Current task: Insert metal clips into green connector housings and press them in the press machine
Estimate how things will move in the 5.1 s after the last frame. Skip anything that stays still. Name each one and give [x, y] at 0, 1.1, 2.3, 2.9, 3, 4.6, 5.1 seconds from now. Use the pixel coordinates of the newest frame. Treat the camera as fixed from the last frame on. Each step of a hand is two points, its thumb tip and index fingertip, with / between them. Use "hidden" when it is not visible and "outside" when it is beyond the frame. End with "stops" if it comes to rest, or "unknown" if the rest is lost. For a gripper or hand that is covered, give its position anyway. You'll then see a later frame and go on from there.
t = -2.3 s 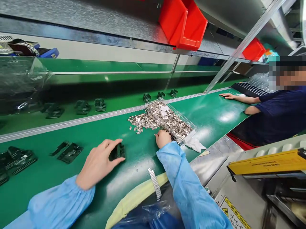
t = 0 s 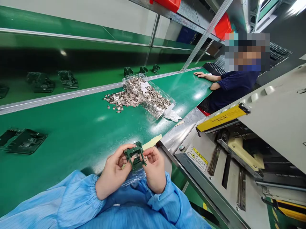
green connector housing: [135, 156] [150, 139] [138, 145] [141, 151] [142, 152] [258, 179] hidden
green connector housing: hidden [256, 185] [256, 185] [256, 185] [256, 185] [194, 176] [188, 168]
left hand: [135, 158]/[135, 148] [150, 145]/[151, 136] [139, 151]/[135, 140] [139, 158]/[138, 146] [139, 159]/[138, 147] [188, 175]/[193, 161] [188, 172]/[191, 156]
right hand: [138, 155]/[143, 156] [142, 158]/[138, 166] [153, 160]/[150, 158] [142, 154]/[141, 156] [143, 154]/[143, 156] [271, 211]/[282, 199] unknown

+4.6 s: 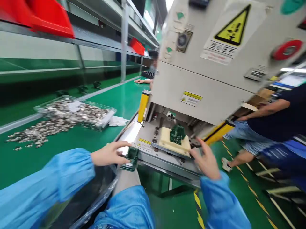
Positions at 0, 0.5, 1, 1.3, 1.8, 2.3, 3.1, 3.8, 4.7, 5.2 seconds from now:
green connector housing: [130, 158] [130, 155] [20, 93] [17, 99] [35, 99] stops
green connector housing: outside outside outside outside outside outside outside [57, 162] [62, 172] [73, 151]
left hand: [130, 161]/[135, 147] [130, 159]/[136, 145] [37, 97]/[27, 93] [30, 100]/[13, 99] outside [13, 149]/[1, 145] outside [62, 171]/[59, 158] [65, 178]/[63, 168] [83, 156]/[79, 149]

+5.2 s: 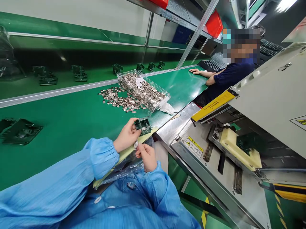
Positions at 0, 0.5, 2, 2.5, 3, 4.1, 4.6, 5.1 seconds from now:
green connector housing: [246, 142] [246, 142] [246, 142] [246, 142] [267, 165] [185, 152] [149, 71] [113, 65]
green connector housing: [142, 126] [146, 133] [131, 138] [143, 146] outside [258, 163] hidden hidden
strip of metal clips: [136, 145] [130, 156] hidden hidden hidden hidden [132, 137] [132, 137]
left hand: [144, 132]/[141, 124] [146, 138]/[144, 130] [130, 142]/[128, 133] [141, 149]/[143, 137] [267, 182]/[264, 147] [187, 159]/[188, 145] [148, 81]/[147, 68] [121, 62]/[112, 62]
right hand: [141, 144]/[137, 151] [133, 152]/[130, 159] [133, 140]/[132, 141] [143, 153]/[154, 132] outside unknown

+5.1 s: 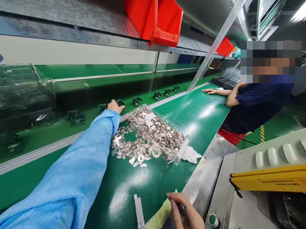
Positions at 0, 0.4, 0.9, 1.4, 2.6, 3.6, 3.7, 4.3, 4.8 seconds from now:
green connector housing: [120, 104] [131, 103] stops
green connector housing: [102, 108] [102, 108] [102, 108] [102, 108] [102, 108] [101, 198] [103, 196] [111, 222] [115, 228]
strip of metal clips: [139, 211] [139, 211] [138, 218] [139, 219] [137, 213] stops
left hand: [128, 99]/[120, 99] [132, 185]/[133, 178] outside/[141, 218] outside/[137, 222] unknown

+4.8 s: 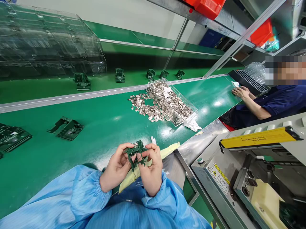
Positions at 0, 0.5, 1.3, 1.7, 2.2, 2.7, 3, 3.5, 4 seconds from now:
green connector housing: [137, 154] [136, 156] [159, 141] [166, 154] [164, 153] [148, 137] [153, 154] [154, 159] outside
strip of metal clips: [153, 141] [153, 141] [153, 141] [151, 171] [150, 172] [149, 152] stops
left hand: [136, 157]/[134, 147] [137, 157]/[135, 148] [161, 147]/[158, 137] [167, 159]/[164, 148] [167, 159]/[163, 147] [154, 145]/[147, 136] [153, 159]/[150, 148] [152, 163]/[150, 152] outside/[248, 210]
right hand: [139, 155]/[139, 158] [141, 156]/[142, 155] [165, 172]/[161, 170] [161, 172]/[151, 174] [153, 172]/[146, 180] [162, 166]/[159, 168] [159, 161]/[158, 159] [153, 157]/[158, 158] outside

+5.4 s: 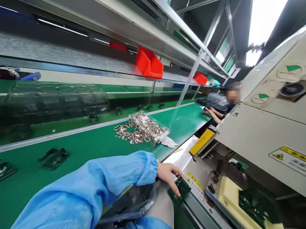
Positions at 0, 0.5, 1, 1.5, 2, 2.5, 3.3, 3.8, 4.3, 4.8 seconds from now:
green connector housing: [180, 190] [132, 104] [133, 109] stops
green connector housing: [119, 111] [118, 117] [117, 125] [115, 133] [105, 157] [121, 156] [123, 161] [124, 166] [133, 174] [142, 161]
small metal clip: hidden hidden hidden hidden [138, 147] [128, 159] [129, 167] hidden hidden hidden
left hand: [179, 198]/[186, 182] [136, 107]/[131, 102] [129, 113]/[124, 106] [122, 136]/[118, 127] [107, 163]/[103, 150] [123, 165]/[120, 153] [121, 166]/[123, 158] [124, 170]/[126, 162] [132, 179]/[135, 170] [141, 165]/[141, 157]

